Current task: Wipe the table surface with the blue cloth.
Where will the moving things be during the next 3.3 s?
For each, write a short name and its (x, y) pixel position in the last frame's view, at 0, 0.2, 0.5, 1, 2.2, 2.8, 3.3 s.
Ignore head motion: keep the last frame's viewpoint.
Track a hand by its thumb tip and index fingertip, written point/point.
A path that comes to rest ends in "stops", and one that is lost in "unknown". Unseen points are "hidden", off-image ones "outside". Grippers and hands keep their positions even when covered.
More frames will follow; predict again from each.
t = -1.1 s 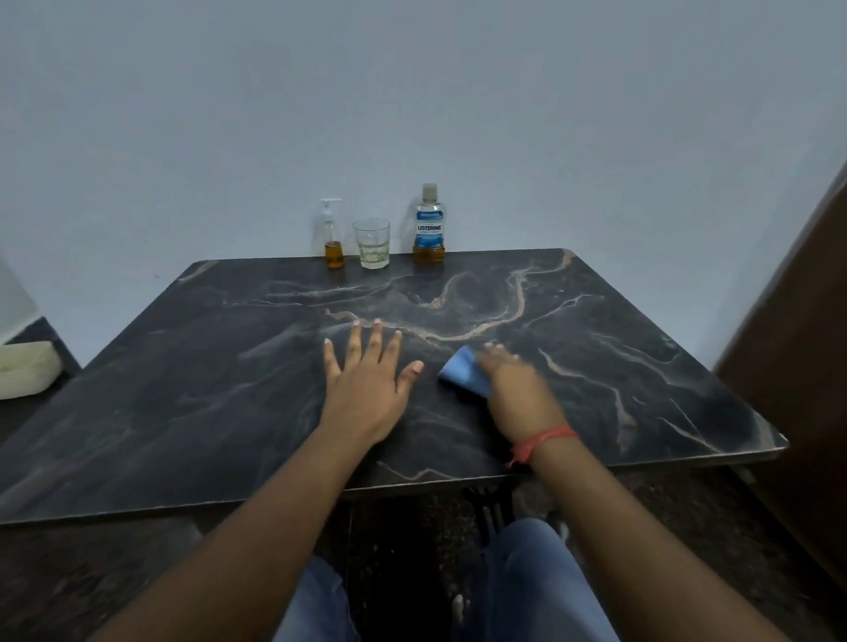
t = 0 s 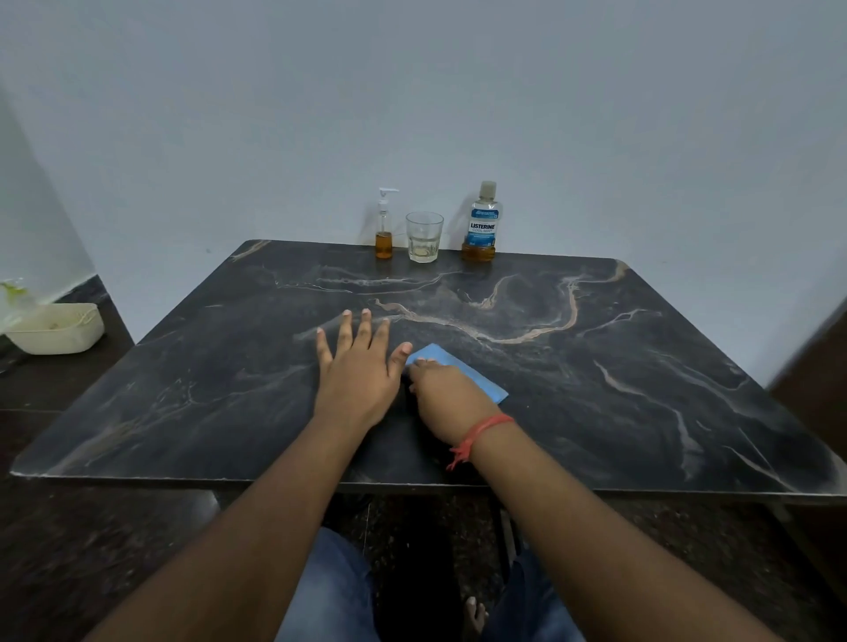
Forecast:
blue cloth: (457, 372) (433, 381) (433, 381) (436, 381) (426, 371) (355, 301) (343, 254)
left hand: (403, 341)/(381, 314) (403, 341)/(381, 314) (402, 341)/(380, 314) (402, 341)/(380, 316) (397, 343)/(379, 313) (319, 310)/(302, 284) (313, 303)/(297, 273)
right hand: (418, 383)/(409, 373) (429, 389)/(418, 362) (433, 387)/(422, 366) (466, 369)/(439, 351) (419, 398)/(409, 361) (342, 310)/(343, 292) (321, 257)/(333, 251)

